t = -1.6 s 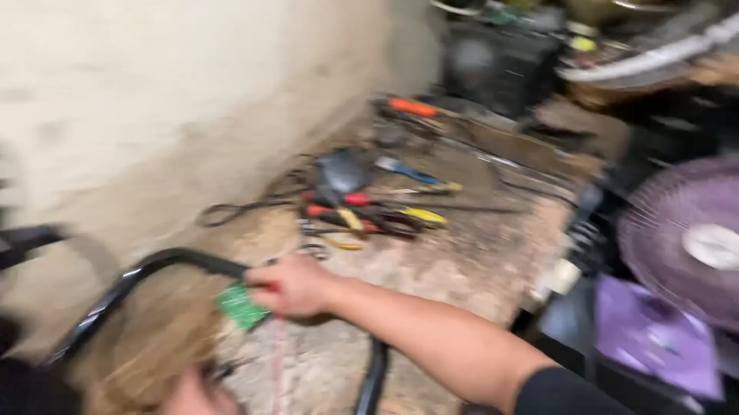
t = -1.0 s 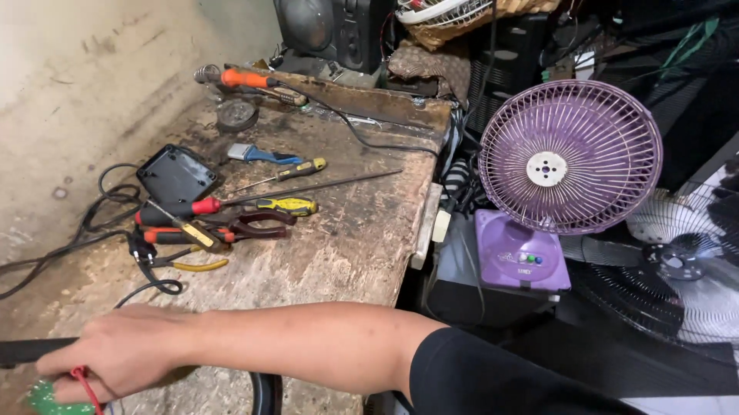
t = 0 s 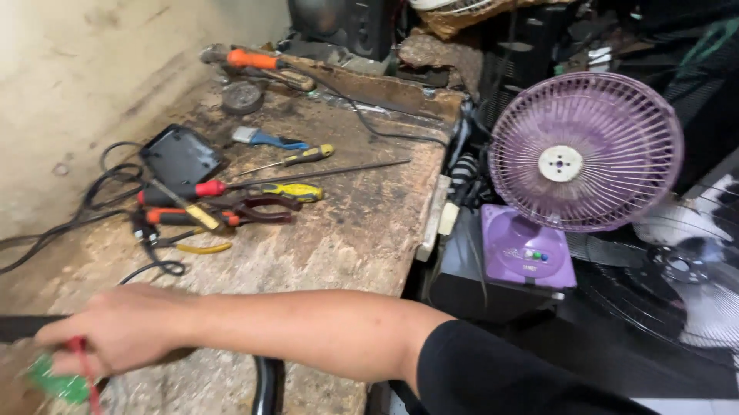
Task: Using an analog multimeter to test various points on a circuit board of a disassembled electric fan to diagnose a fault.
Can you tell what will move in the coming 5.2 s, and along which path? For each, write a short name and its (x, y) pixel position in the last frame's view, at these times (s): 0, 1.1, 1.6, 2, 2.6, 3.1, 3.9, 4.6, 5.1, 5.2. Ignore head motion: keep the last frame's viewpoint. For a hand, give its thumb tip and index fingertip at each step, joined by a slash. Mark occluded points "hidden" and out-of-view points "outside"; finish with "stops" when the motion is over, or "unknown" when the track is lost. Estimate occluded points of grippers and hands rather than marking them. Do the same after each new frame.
green circuit board: (60, 379) outside outside outside outside outside outside outside outside outside
red multimeter probe: (76, 345) (51, 361) (46, 369) (50, 365) (52, 364) (51, 376) (54, 384) (47, 406) (55, 401) (54, 402)
left hand: (140, 385)/(145, 366) outside outside outside outside outside outside outside outside outside
right hand: (57, 370)/(57, 354) (33, 389)/(40, 392) (28, 402)/(37, 402) (32, 397)/(44, 398) (39, 399)/(48, 403) (20, 407)/outside outside outside outside outside

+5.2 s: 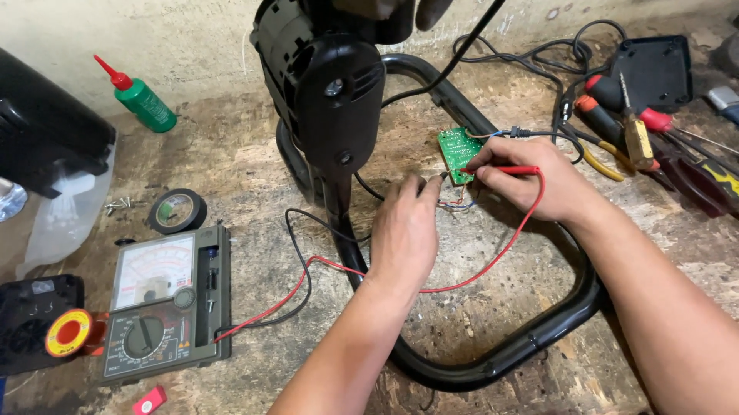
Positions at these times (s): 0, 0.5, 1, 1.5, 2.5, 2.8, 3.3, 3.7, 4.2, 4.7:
green circuit board: (461, 156) (453, 159) (484, 146) (455, 158) (450, 160) (452, 158) (447, 164) (454, 205) (464, 184) (458, 192)
red multimeter probe: (507, 171) (504, 171) (501, 156) (501, 170) (514, 167) (478, 166) (502, 167) (494, 189) (509, 159) (498, 188)
black multimeter probe: (440, 179) (435, 182) (431, 185) (425, 188) (419, 187) (419, 162) (419, 143) (440, 171) (472, 167) (451, 184)
left hand: (418, 205)/(435, 178) (432, 200)/(438, 196) (436, 205)/(438, 190) (418, 210)/(433, 182) (423, 204)/(426, 188) (409, 201)/(405, 159) (411, 179)/(408, 162) (414, 210)/(432, 173) (488, 219)/(477, 206) (478, 196)/(454, 178)
right hand: (476, 174)/(471, 171) (476, 177)/(470, 177) (496, 179)/(490, 167) (476, 174)/(466, 173) (474, 165)/(463, 159) (456, 193)/(451, 155) (474, 166)/(468, 154) (465, 192)/(450, 171) (480, 175)/(469, 157) (474, 193)/(461, 177)

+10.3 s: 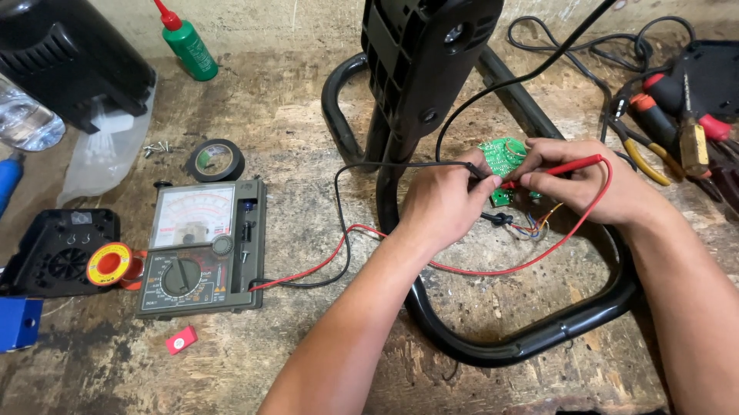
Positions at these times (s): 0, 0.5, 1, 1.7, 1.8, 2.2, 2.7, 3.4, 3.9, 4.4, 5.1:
green circuit board: (506, 171) (506, 171) (506, 171) (489, 172) (489, 165) (491, 160) (493, 165) (488, 168) (493, 168) stops
red multimeter probe: (559, 169) (559, 168) (561, 168) (536, 171) (520, 173) (535, 168) (527, 166) (532, 173) (555, 178) (546, 180) (545, 180)
black multimeter probe: (478, 172) (476, 172) (477, 171) (462, 154) (464, 150) (467, 144) (462, 149) (469, 162) stops
left hand: (499, 179)/(483, 177) (496, 178)/(481, 178) (496, 178)/(479, 179) (473, 159)/(472, 170) (475, 159)/(473, 168) (473, 158)/(470, 163) (467, 163)/(466, 168) (477, 171)/(472, 167) (486, 171)/(478, 170) stops
right hand: (522, 180)/(517, 186) (520, 179)/(521, 187) (522, 178)/(521, 187) (503, 180)/(491, 162) (498, 204)/(483, 158) (509, 182)/(496, 154) (500, 193)/(493, 151) (507, 173)/(496, 151) (524, 172)/(504, 165) (517, 178)/(508, 170) (514, 178)/(506, 173)

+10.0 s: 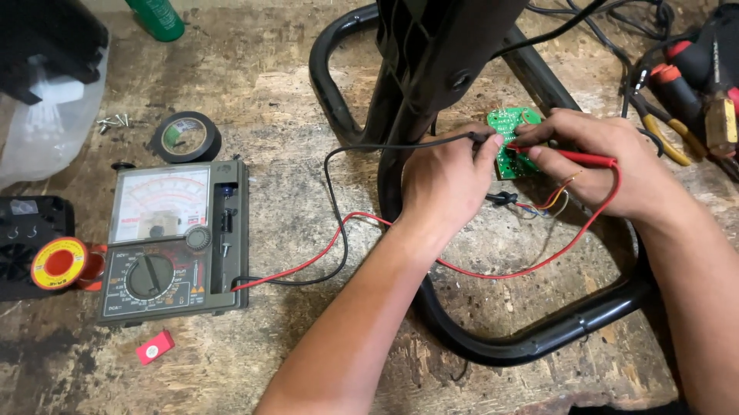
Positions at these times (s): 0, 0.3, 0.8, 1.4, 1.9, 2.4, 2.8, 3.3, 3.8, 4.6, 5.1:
right hand: (533, 153)/(521, 141) (533, 154)/(521, 142) (534, 152)/(520, 142) (534, 153)/(518, 142) (533, 151)/(517, 142) (534, 150)/(521, 142) (532, 148)/(520, 139) (522, 153)/(512, 143) (516, 155)/(512, 146) (521, 153)/(515, 145) (522, 152)/(515, 144)

